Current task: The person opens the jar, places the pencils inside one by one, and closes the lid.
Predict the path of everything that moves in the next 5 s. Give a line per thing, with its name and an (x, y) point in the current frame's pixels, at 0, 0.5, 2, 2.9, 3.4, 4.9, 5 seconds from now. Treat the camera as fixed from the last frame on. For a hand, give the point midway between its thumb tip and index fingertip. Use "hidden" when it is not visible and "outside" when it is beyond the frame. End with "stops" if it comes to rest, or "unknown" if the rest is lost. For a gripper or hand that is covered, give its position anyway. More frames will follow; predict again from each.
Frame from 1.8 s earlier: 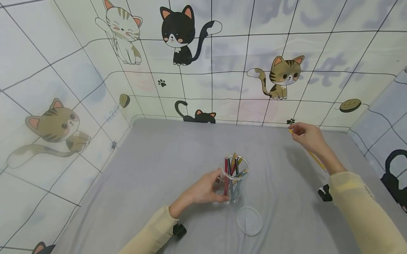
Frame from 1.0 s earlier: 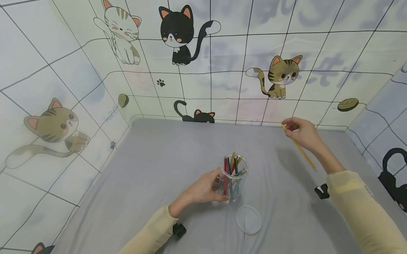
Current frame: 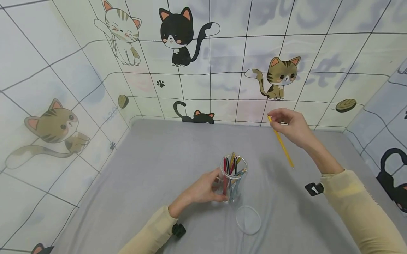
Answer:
yellow pencil: (282, 143) (279, 142) (262, 132) (248, 128) (237, 141) (235, 176) (235, 176)
right hand: (272, 119) (270, 119) (261, 103) (254, 99) (242, 115) (241, 133) (243, 133)

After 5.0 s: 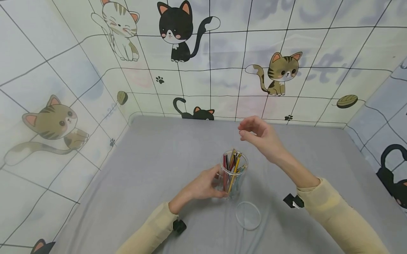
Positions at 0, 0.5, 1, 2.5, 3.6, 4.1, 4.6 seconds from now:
clear round plastic lid: (248, 215) (248, 215) (248, 215) (248, 215) (248, 215) (248, 215) (254, 205)
right hand: (243, 130) (257, 135) (261, 145) (255, 186) (247, 207) (246, 214) (252, 205)

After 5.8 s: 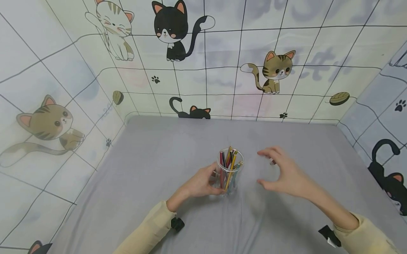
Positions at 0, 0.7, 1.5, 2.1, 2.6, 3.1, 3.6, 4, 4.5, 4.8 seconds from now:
clear round plastic lid: (266, 169) (249, 151) (233, 157) (232, 158) (230, 157) (230, 158) (231, 157) stops
right hand: (261, 168) (245, 151) (230, 157) (229, 159) (231, 157) (233, 159) (236, 157) (235, 158) (233, 160) (233, 162)

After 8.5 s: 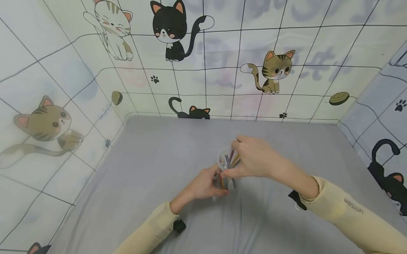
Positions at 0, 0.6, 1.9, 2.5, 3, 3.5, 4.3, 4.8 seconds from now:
clear round plastic lid: (232, 159) (234, 158) (234, 158) (227, 151) (236, 148) (235, 158) stops
right hand: (232, 165) (231, 159) (233, 160) (225, 153) (234, 149) (232, 158) stops

